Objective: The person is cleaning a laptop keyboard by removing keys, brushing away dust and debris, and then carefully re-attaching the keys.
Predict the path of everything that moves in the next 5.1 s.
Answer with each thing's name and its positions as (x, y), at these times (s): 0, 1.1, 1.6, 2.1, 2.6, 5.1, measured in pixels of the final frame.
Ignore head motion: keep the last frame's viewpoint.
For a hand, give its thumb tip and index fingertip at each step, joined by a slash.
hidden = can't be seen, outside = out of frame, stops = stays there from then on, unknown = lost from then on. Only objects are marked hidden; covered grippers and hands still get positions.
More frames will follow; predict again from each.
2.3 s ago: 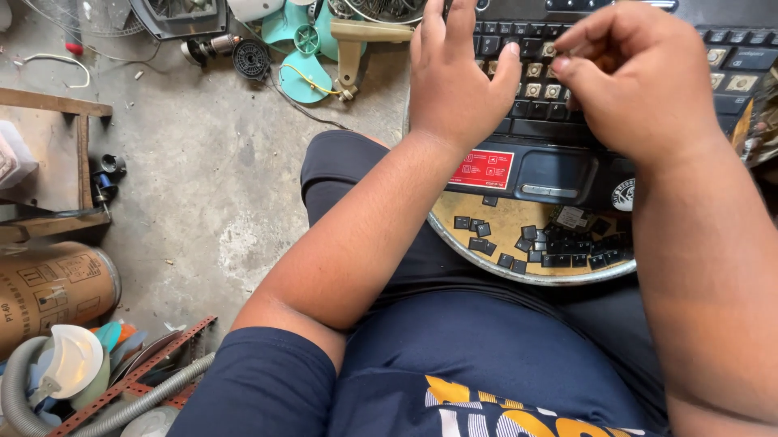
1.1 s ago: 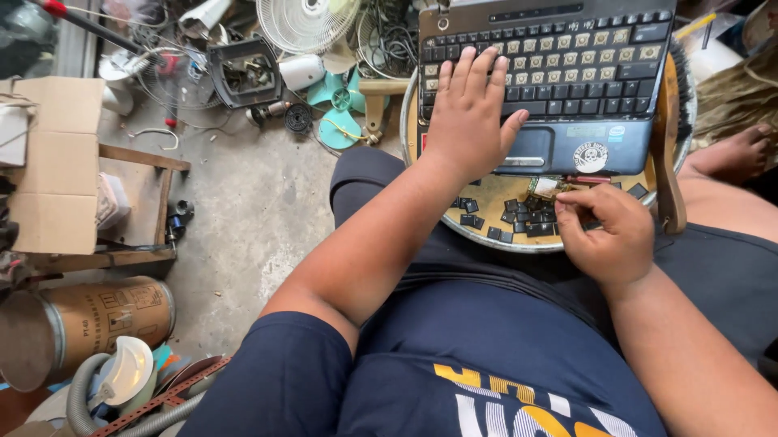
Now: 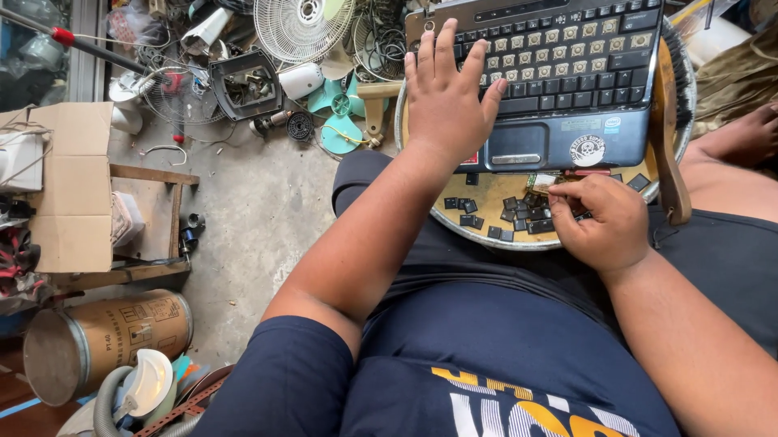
red-handled screwdriver: (583, 174) (583, 174) (581, 185) (579, 197) (611, 92) hidden
right hand: (557, 197)/(556, 189) (582, 186)/(590, 172) (588, 190)/(596, 187) (605, 205)/(602, 186) (631, 118)/(621, 94) (633, 111)/(614, 101)

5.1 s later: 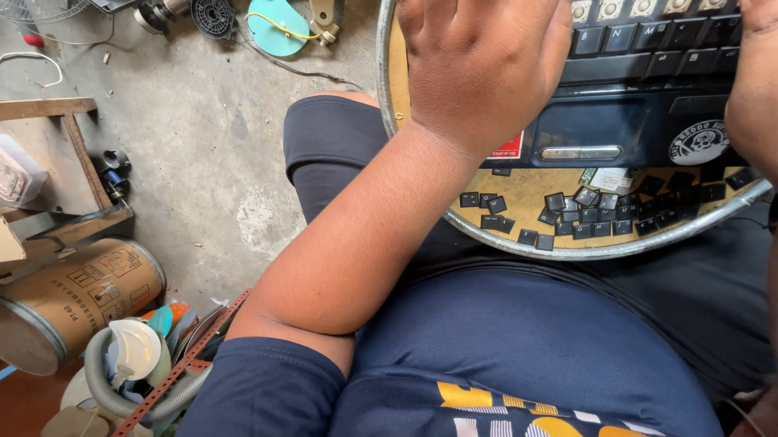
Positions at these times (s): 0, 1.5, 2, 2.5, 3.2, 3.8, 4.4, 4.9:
red-handled screwdriver: hidden (748, 29) (708, 48) (688, 28) (736, 106) outside (777, 105) (743, 113)
left hand: outside outside/(519, 4) outside outside outside outside (507, 123)/(508, 116) (500, 170)/(495, 159)
right hand: (759, 18)/outside (753, 87)/(752, 41) (721, 57)/(729, 43) (698, 26)/(694, 21) (756, 122)/(756, 105) outside (772, 127)/outside (618, 176)/(629, 156)

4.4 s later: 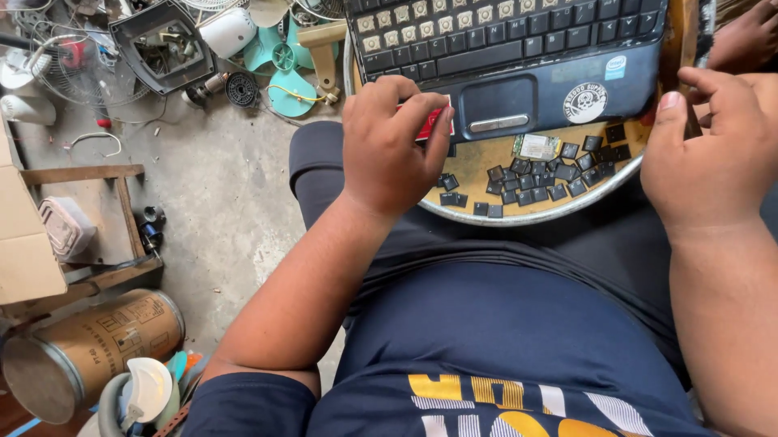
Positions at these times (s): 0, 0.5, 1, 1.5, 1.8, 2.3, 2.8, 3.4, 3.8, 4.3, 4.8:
wooden brush with black bristles: (683, 42) (683, 42) (683, 42) (683, 42) (683, 42) (683, 42) (683, 42) (683, 42) outside outside outside
red-handled screwdriver: (678, 85) (659, 109) stops
black keycap: hidden hidden hidden hidden hidden hidden hidden (521, 141) (518, 137) (508, 136) (496, 126)
left hand: (444, 111)/(442, 104) (460, 165)/(455, 155) (474, 180)/(481, 164) (496, 187)/(501, 154) (495, 182)/(493, 161) (489, 171)/(481, 152) (489, 167)/(478, 160) (519, 153)/(527, 140) (514, 143)/(518, 138) (505, 149)/(511, 131) (494, 142)/(492, 123)
right hand: (678, 103)/(689, 75) (563, 160)/(566, 141) (535, 161)/(530, 142) (528, 159)/(527, 143) (522, 161)/(521, 142) (526, 148)/(527, 135) (518, 149)/(528, 140) (533, 151)/(531, 138) (674, 14)/outside (689, 22)/outside outside

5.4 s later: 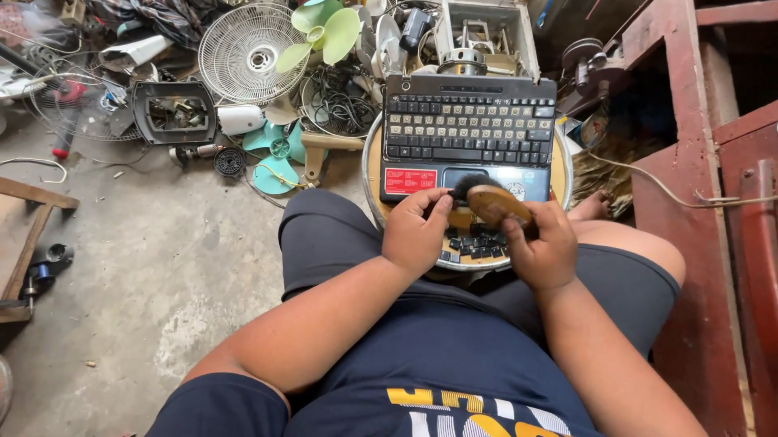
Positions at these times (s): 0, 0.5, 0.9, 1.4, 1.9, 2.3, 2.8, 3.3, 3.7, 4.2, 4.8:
wooden brush with black bristles: (496, 204) (499, 206) (498, 201) (514, 208) (502, 199) (508, 218) (505, 206) (500, 216) (512, 218) (508, 218) (518, 228)
black keycap: (451, 193) (449, 196) (458, 194) (460, 196) (464, 198) (462, 199) (462, 200) (458, 200) (461, 201) (461, 201) (476, 215)
left hand: (446, 201)/(453, 196) (448, 202)/(451, 197) (454, 201)/(456, 195) (453, 201)/(455, 198) (455, 202)/(457, 200) (453, 201)/(460, 200) (454, 203)/(463, 208) (451, 203)/(459, 208) (452, 202)/(458, 208) (452, 203)/(459, 206) (471, 212)/(472, 213)
right hand: (498, 224)/(515, 205) (503, 214)/(525, 200) (504, 218)/(525, 204) (517, 225)/(527, 201) (511, 221)/(521, 198) (510, 235)/(522, 203) (507, 232)/(532, 201) (518, 221)/(523, 211) (526, 226)/(535, 213) (516, 225)/(533, 213) (516, 242)/(536, 218)

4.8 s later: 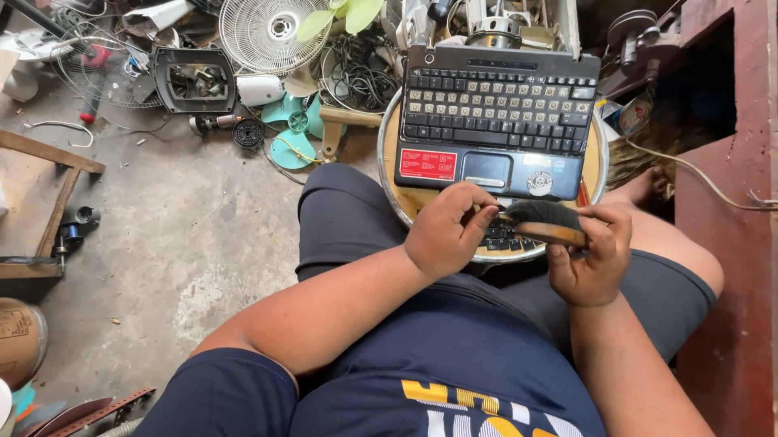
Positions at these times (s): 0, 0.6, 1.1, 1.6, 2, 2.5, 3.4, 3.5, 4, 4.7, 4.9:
wooden brush with black bristles: (547, 225) (547, 228) (544, 218) (548, 213) (530, 216) (545, 215) (567, 237) (548, 229) (554, 261) (550, 252) (560, 278)
black keycap: (501, 208) (501, 203) (496, 200) (493, 200) (488, 198) (489, 194) (503, 195) (507, 212) (494, 240) (497, 248) (503, 248)
left hand: (496, 204)/(497, 205) (494, 207)/(501, 200) (492, 209)/(487, 194) (484, 207)/(482, 201) (484, 205)/(478, 202) (482, 202)/(469, 201) (486, 208)/(500, 205) (488, 220)/(502, 218) (475, 241)/(484, 238) (489, 261)/(496, 246) (490, 260)/(498, 248)
right hand: (542, 240)/(568, 215) (541, 240)/(569, 219) (539, 235)/(569, 212) (545, 232)/(575, 213) (533, 232)/(561, 208) (540, 233)/(568, 207) (562, 249)/(582, 223) (559, 244)/(574, 225) (553, 265)/(568, 234) (550, 268)/(585, 231) (557, 288)/(584, 247)

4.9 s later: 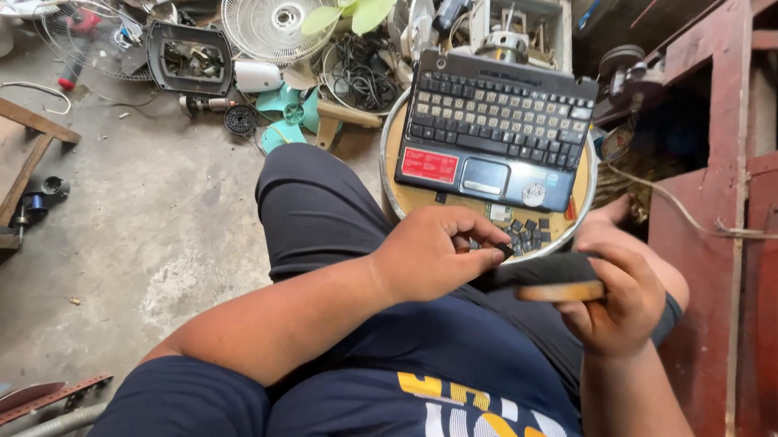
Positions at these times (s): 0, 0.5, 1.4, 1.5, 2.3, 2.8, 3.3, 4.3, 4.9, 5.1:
wooden brush with black bristles: (556, 283) (565, 247) (582, 257) (596, 274) (571, 261) (561, 240) (544, 249) (557, 243) (556, 251) (577, 270)
black keycap: (506, 250) (510, 256) hidden hidden (511, 232) (506, 233) (493, 232) (513, 233) (506, 240) (502, 247)
left hand: (493, 261)/(500, 250) (492, 268)/(498, 257) (508, 252)/(513, 263) (507, 252)/(511, 260) (494, 242)/(500, 226) (491, 244)/(498, 226) (487, 238)/(484, 229) (495, 246)/(501, 229) (505, 264)/(505, 229) (507, 269)/(503, 241)
right hand: (553, 292)/(580, 255) (568, 278)/(600, 236) (588, 275)/(614, 238) (595, 298)/(619, 250) (571, 285)/(603, 241) (562, 269)/(610, 236) (546, 272)/(594, 239) (562, 259)/(577, 229) (571, 264)/(553, 244) (579, 284)/(567, 262)

